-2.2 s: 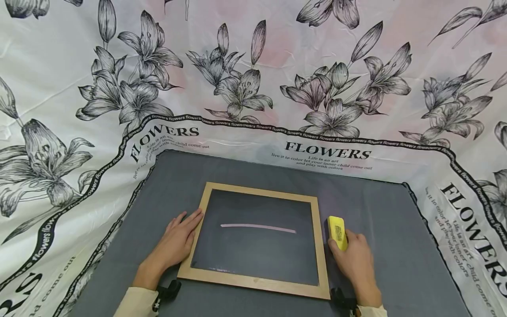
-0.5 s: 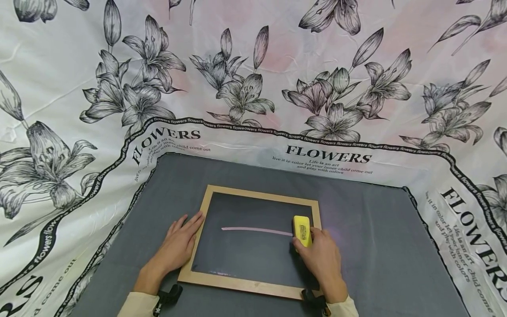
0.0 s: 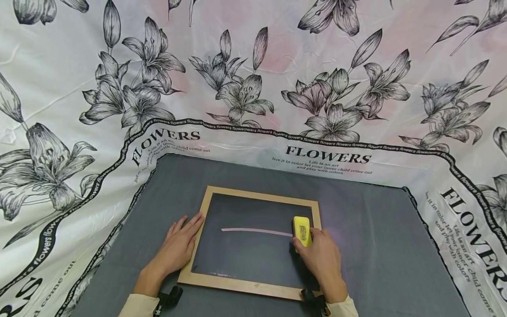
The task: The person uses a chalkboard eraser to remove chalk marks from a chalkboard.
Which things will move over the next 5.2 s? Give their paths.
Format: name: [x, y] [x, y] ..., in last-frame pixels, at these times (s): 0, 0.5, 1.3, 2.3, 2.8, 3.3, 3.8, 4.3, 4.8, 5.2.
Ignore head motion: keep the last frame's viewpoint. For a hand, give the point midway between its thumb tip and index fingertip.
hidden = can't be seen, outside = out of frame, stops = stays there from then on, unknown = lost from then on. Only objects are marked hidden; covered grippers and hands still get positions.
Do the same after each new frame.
yellow chalkboard eraser: [302, 232] [300, 232] [294, 232] [287, 232] [284, 231] [281, 231] [276, 231] [271, 230] [266, 231] [264, 230]
right hand: [306, 234] [305, 234] [297, 235] [290, 235] [287, 235] [286, 234] [280, 234] [275, 233] [272, 233] [269, 233]

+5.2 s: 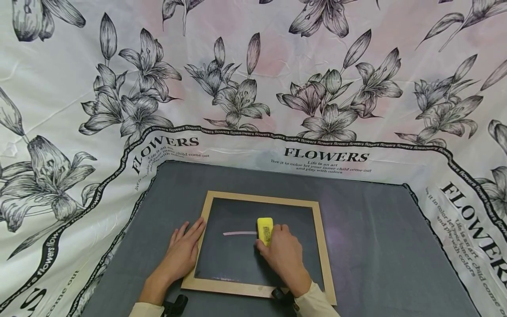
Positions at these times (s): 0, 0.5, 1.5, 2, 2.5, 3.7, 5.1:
yellow chalkboard eraser: [265, 232] [260, 232] [251, 231] [246, 231] [242, 231] [233, 231] [223, 232]
right hand: [270, 235] [265, 234] [255, 234] [250, 234] [246, 234] [238, 234] [228, 236]

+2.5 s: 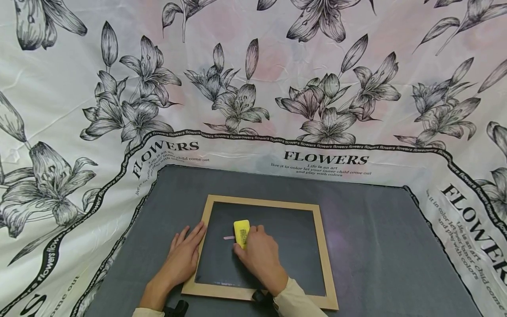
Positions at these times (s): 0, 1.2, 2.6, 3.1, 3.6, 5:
yellow chalkboard eraser: [242, 234] [234, 235] [223, 236] [220, 236] [220, 237] [229, 236]
right hand: [247, 237] [238, 237] [228, 239] [225, 240] [225, 240] [234, 239]

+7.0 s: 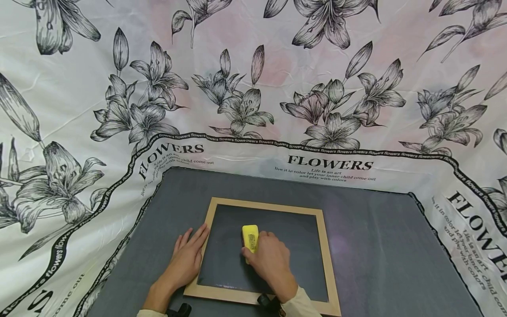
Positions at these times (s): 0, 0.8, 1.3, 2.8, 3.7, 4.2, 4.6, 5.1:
yellow chalkboard eraser: [250, 240] [261, 241] [266, 241] [277, 242] [285, 243] [291, 244] [295, 245] [300, 245]
right hand: [255, 243] [265, 243] [270, 242] [282, 244] [290, 244] [296, 244] [300, 245] [304, 246]

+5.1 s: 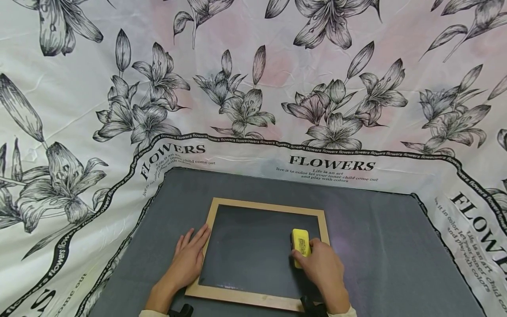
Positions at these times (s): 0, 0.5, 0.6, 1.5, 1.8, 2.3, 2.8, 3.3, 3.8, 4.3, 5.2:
yellow chalkboard eraser: [301, 246] [302, 245] [302, 246] [302, 246] [301, 246] [299, 246] [294, 245] [291, 245] [289, 245] [287, 245] [282, 244]
right hand: [306, 246] [307, 247] [307, 247] [307, 247] [306, 248] [303, 247] [299, 246] [295, 246] [293, 246] [291, 246] [287, 245]

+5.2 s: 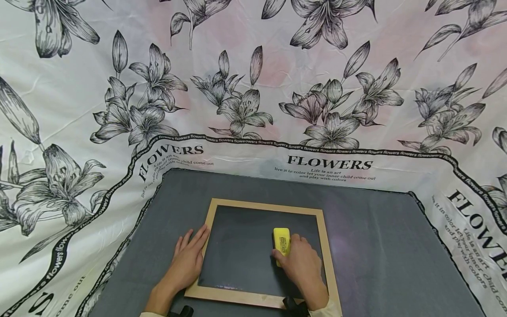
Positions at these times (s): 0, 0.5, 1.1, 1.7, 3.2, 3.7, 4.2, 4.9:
yellow chalkboard eraser: [281, 244] [277, 243] [273, 242] [270, 242] [262, 242] [259, 242] [257, 242] [254, 241]
right hand: [286, 244] [282, 244] [278, 245] [274, 244] [266, 244] [264, 244] [262, 244] [259, 243]

